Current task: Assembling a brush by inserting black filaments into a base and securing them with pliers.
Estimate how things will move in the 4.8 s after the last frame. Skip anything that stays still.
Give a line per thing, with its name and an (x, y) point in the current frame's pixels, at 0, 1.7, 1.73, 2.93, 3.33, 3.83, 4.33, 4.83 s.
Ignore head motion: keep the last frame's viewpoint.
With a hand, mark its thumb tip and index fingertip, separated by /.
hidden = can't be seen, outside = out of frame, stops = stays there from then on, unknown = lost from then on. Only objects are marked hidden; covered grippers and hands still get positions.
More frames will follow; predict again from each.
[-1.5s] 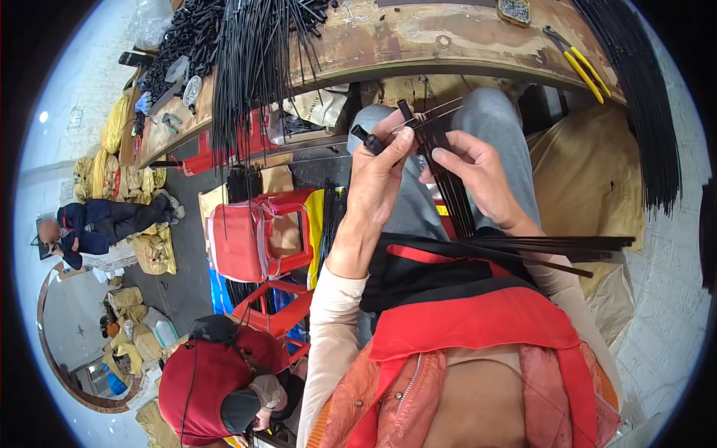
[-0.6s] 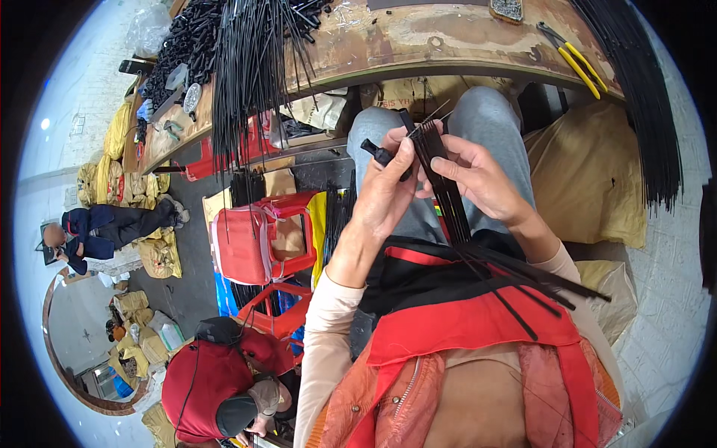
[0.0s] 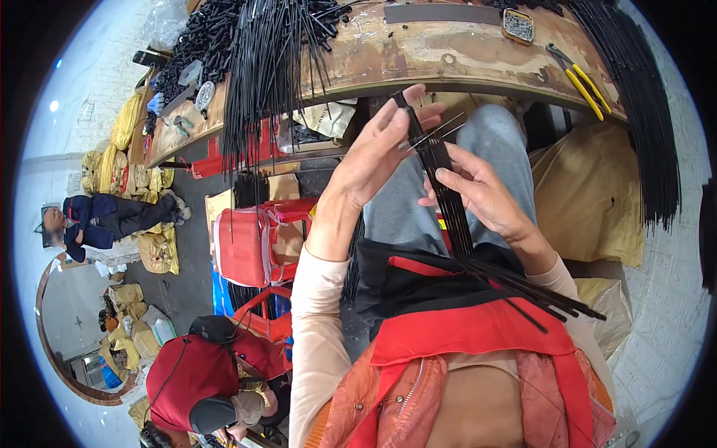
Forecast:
bundle of black ribs: (453, 211) (453, 210) (453, 209) (439, 202) (427, 185) (430, 173) (422, 174) (413, 176)
black plastic tube runner: (408, 114) (409, 117) (408, 116) (400, 116) (395, 106) (392, 95) (378, 102) (367, 106)
left hand: (407, 110)/(431, 105) (413, 148)/(401, 139) (413, 146)/(401, 141) (406, 155)/(401, 132) (401, 143)/(402, 118) (402, 126)/(404, 104) (387, 132)/(393, 111) (373, 125)/(382, 112)
right hand: (439, 173)/(421, 154) (439, 167)/(423, 147) (440, 167)/(424, 147) (432, 173)/(415, 149) (427, 166)/(423, 149) (426, 150)/(417, 144) (417, 153)/(407, 147) (411, 158)/(400, 152)

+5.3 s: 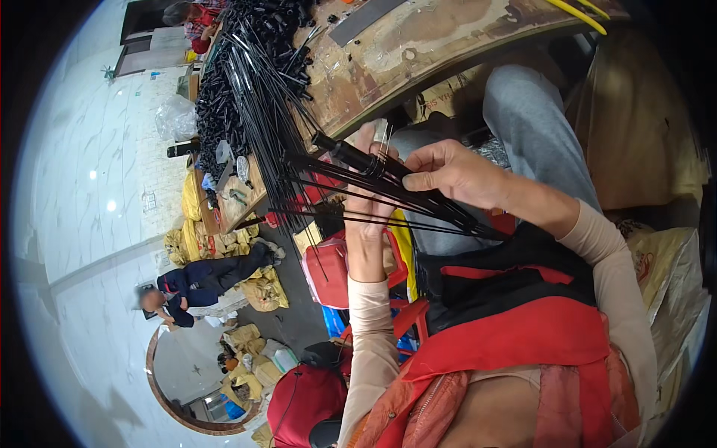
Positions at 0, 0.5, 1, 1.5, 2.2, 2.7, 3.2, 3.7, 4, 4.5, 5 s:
bundle of black ribs: (420, 202) (428, 209) (431, 216) (436, 214) (434, 216) (453, 188) (440, 163) (437, 206) (434, 216) (437, 224) (443, 204)
black plastic tube runner: (350, 156) (359, 134) (368, 142) (367, 144) (372, 157) (407, 143) (431, 123) (432, 163) (432, 172) (447, 189) (447, 166)
yellow-handled pliers: (577, 10) (577, 10) (577, 10) (577, 10) (577, 10) (577, 10) outside (520, 196) (502, 204) (532, 225) (517, 188)
left hand: (366, 160)/(370, 128) (407, 164)/(391, 153) (409, 175)/(406, 164) (416, 167)/(411, 156) (412, 175)/(422, 172) (444, 158)/(456, 154) (472, 153)/(468, 140) (472, 207)/(481, 176) (476, 218)/(485, 186) (485, 246)/(494, 180) (487, 218)/(488, 165)
right hand: (410, 183)/(400, 179) (417, 177)/(411, 167) (418, 181)/(416, 169) (426, 179)/(424, 162) (427, 183)/(404, 183) (480, 151)/(472, 150) (563, 8)/(557, 13) (524, 216)/(501, 185) (523, 222)/(502, 190) (535, 269)/(518, 217) (552, 220)/(529, 171)

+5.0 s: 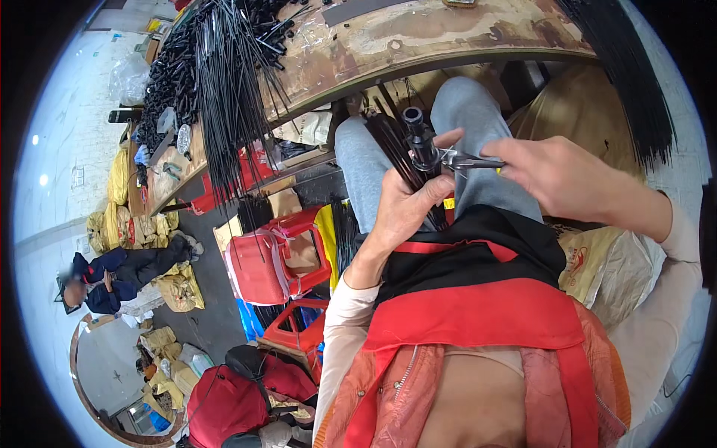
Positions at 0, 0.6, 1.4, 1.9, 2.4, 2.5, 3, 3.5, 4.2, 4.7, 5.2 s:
bundle of black ribs: (411, 171) (410, 172) (403, 170) (400, 169) (400, 160) (395, 159) (396, 161) (413, 165) (407, 170) (403, 175) (397, 176)
black plastic tube runner: (419, 137) (418, 137) (406, 130) (402, 129) (393, 115) (386, 117) (392, 123) (410, 122) (413, 129) (405, 132) (397, 133)
yellow-handled pliers: (479, 162) (501, 187) (485, 169) (481, 171) (472, 148) (466, 155) (470, 139) (483, 144) (499, 181) (491, 182) (473, 174)
left hand: (455, 183)/(455, 141) (446, 173)/(453, 140) (439, 171)/(439, 160) (433, 171)/(431, 163) (432, 151)/(430, 150) (426, 147)/(423, 145) (428, 157)/(421, 164) (444, 160)/(438, 156) (439, 166)/(448, 141) (436, 172)/(443, 147) (431, 171)/(426, 153)
right hand: (511, 189)/(494, 146) (521, 224)/(512, 191) (496, 180)/(500, 181) (486, 191)/(504, 199) (480, 172)/(492, 168) (479, 173)/(464, 153) (501, 142)/(458, 113) (503, 172)/(500, 133) (514, 212)/(497, 190) (513, 217)/(497, 189) (480, 188)/(480, 188)

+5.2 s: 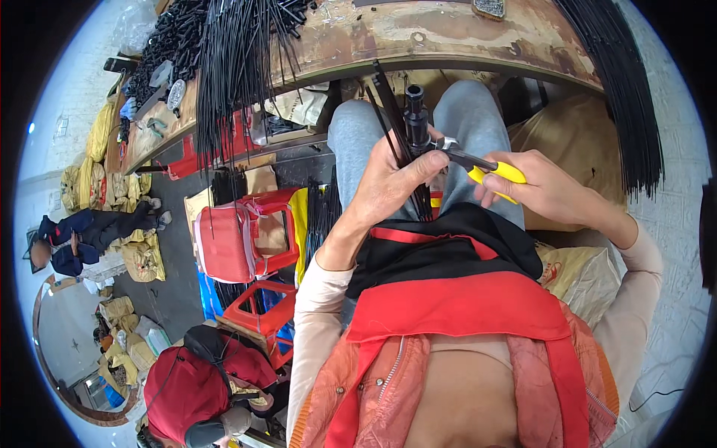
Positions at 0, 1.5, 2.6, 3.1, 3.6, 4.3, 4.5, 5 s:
bundle of black ribs: (407, 157) (405, 125) (395, 151) (402, 144) (411, 158) stops
black plastic tube runner: (416, 115) (400, 86) (384, 102) (394, 93) (403, 107) (410, 109) (408, 109) (410, 102)
yellow-handled pliers: (482, 169) outside outside (478, 63) (464, 103) (465, 122) (461, 99) (477, 152)
left hand: (444, 158)/(439, 140) (419, 108)/(428, 105) (409, 126)/(417, 120) (417, 119)/(426, 113) (396, 130)/(426, 108) (407, 134)/(436, 115) (403, 134)/(431, 106) (401, 128)/(440, 132)
right hand: (487, 183)/(483, 185) (500, 5)/outside (487, 5)/(483, 0) (457, 103)/(454, 97) (444, 136)/(443, 120) (445, 138)/(445, 119) (441, 141)/(434, 120) (484, 168)/(473, 160)

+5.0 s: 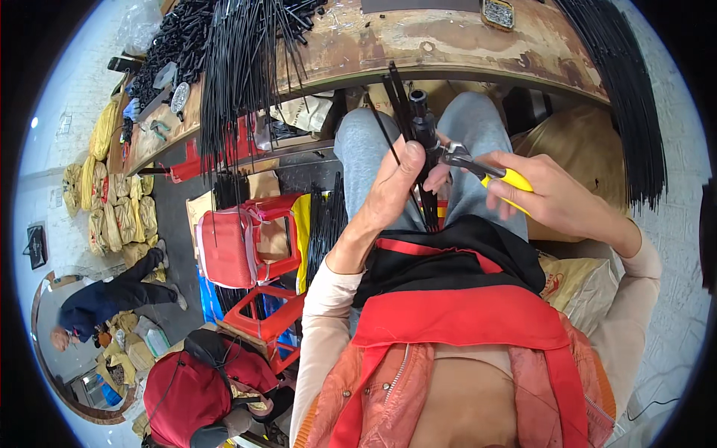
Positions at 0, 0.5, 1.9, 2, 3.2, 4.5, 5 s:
bundle of black ribs: (422, 179) (416, 189) (551, 179) (542, 178) (445, 186) (398, 131) (454, 165)
black plastic tube runner: (421, 118) (418, 134) (439, 142) (437, 146) hidden hidden hidden
yellow-handled pliers: (488, 174) (495, 178) (509, 41) stops
small round black cap: hidden hidden hidden hidden hidden (382, 17) (480, 84)
left hand: (412, 145)/(450, 148) (415, 159)/(449, 153) (406, 127)/(435, 132) (413, 144)/(438, 155) (444, 156)/(435, 153) (407, 104)/(409, 90) (472, 124)/(478, 97)
right hand: (493, 186)/(481, 177) (489, 194)/(511, 208) (640, 252)/(656, 233) (604, 238)/(628, 216) (467, 163)/(476, 144) (386, 18)/(376, 14) (497, 85)/(489, 74)

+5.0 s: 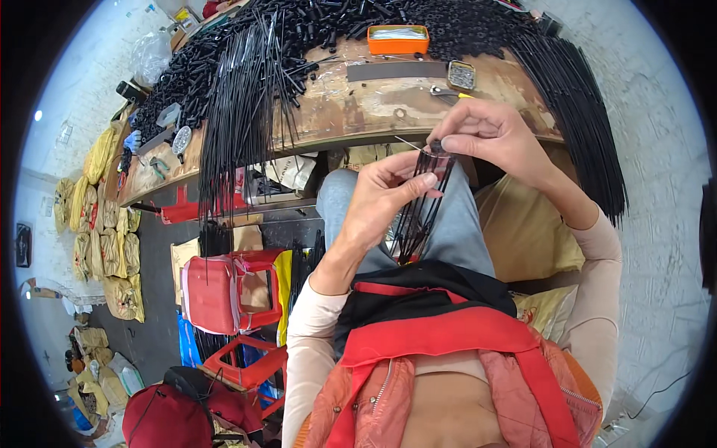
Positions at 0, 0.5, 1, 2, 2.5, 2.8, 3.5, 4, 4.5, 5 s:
bundle of black ribs: (419, 213) (432, 226) (439, 233) (458, 202) (391, 212) (370, 211) (374, 224) (429, 178) (420, 186) (391, 225)
yellow-handled pliers: (454, 94) (454, 94) (454, 94) (454, 94) (454, 94) (454, 94) (454, 94) (460, 100) (464, 144) (442, 193)
small round black cap: (437, 146) (460, 160) (469, 165) (470, 147) (371, 140) (338, 139) (339, 149) (418, 123) (401, 141) (386, 198)
left hand: (432, 178)/(438, 156) (451, 188)/(453, 168) (465, 195)/(468, 175) (471, 174)/(458, 162) (388, 164)/(363, 128) (351, 156)/(339, 135) (353, 156)/(352, 135) (430, 130)/(427, 124) (420, 143)/(424, 132) (409, 210)/(413, 179)
right hand: (450, 145)/(444, 137) (472, 156)/(467, 151) (478, 184)/(483, 165) (477, 163)/(482, 146) (393, 194)/(393, 192) (367, 192)/(369, 190) (370, 198)/(375, 193) (472, 118)/(479, 100) (462, 160)/(455, 138) (462, 195)/(444, 168)

